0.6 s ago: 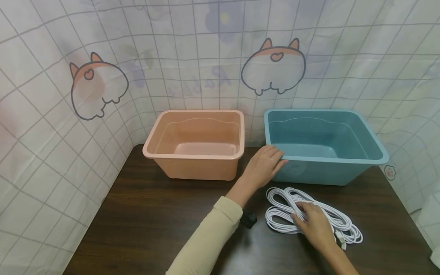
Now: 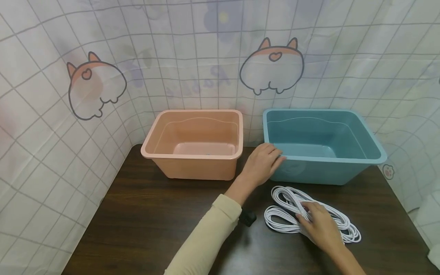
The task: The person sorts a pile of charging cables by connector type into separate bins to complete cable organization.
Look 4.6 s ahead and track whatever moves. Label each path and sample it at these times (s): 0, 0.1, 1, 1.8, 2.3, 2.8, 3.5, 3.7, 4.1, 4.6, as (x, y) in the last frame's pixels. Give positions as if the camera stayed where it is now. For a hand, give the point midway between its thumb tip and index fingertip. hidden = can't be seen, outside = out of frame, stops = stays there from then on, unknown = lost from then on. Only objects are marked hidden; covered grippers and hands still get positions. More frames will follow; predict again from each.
coiled white charging cable: (304, 211) (306, 210) (319, 207) (334, 183) (338, 166) (339, 150) (335, 138) (333, 134) (331, 127) (329, 121)
right hand: (295, 206) (297, 207) (312, 205) (329, 181) (332, 166) (334, 152) (329, 140) (327, 136) (324, 130) (323, 124)

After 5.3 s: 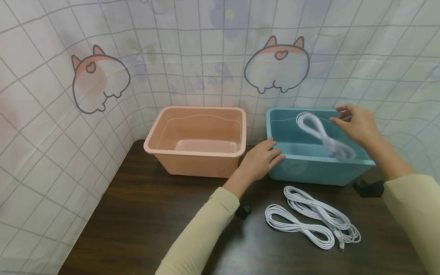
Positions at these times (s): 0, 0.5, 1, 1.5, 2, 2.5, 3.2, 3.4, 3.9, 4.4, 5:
coiled white charging cable: (325, 138) (303, 153) stops
coiled white charging cable: (317, 206) (317, 206) (317, 206) (317, 206) (317, 206) (317, 206) (317, 205) (317, 204) (320, 200) (325, 194) (330, 183)
right hand: (328, 117) (328, 129) (333, 146) (332, 164) (321, 181) (311, 194) (306, 199) (307, 199) (312, 197) (317, 193) (323, 183)

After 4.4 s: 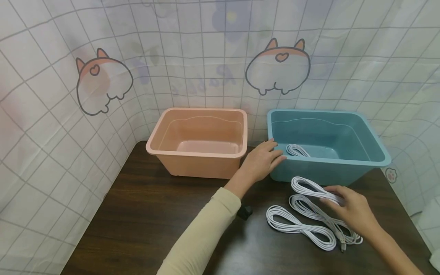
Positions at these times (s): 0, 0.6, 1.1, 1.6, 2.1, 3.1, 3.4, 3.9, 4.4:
coiled white charging cable: (326, 195) (330, 184) (335, 171) (338, 156) (338, 142) (337, 126) (338, 122) (315, 154) (315, 154)
right hand: (318, 194) (324, 184) (330, 172) (333, 159) (332, 145) (333, 129) (332, 126) (337, 121) (340, 136)

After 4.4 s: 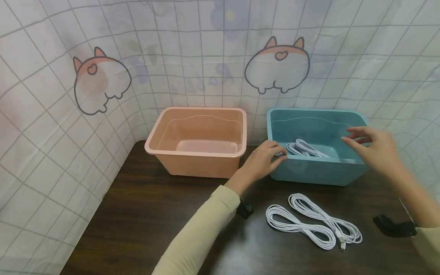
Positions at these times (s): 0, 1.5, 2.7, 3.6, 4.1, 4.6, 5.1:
coiled white charging cable: (301, 227) (301, 227) (303, 227) (317, 222) (324, 213) (334, 199) (340, 178)
right hand: (340, 135) (304, 205) (290, 220) (304, 219) (312, 206) (323, 194) (330, 175)

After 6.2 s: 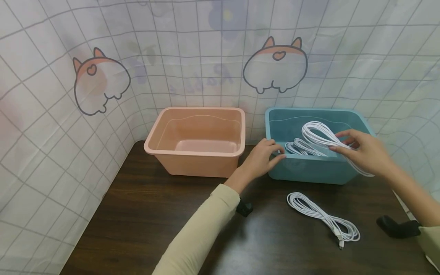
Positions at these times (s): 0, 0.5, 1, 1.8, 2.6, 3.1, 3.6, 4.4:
coiled white charging cable: (338, 144) (340, 135) (339, 127) hidden hidden hidden hidden hidden
right hand: (328, 142) (330, 131) (330, 124) (333, 133) (325, 163) (315, 181) (309, 197) (307, 206)

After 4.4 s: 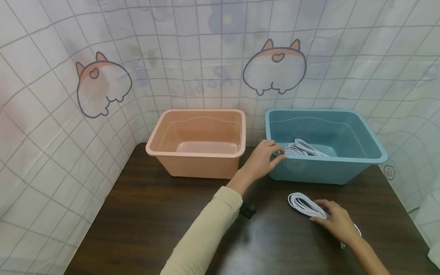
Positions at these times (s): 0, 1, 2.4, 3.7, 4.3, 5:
coiled white charging cable: (324, 215) (327, 207) (338, 176) (339, 145) (341, 133) (340, 122)
right hand: (307, 206) (313, 201) (326, 174) (327, 145) (329, 132) (330, 120)

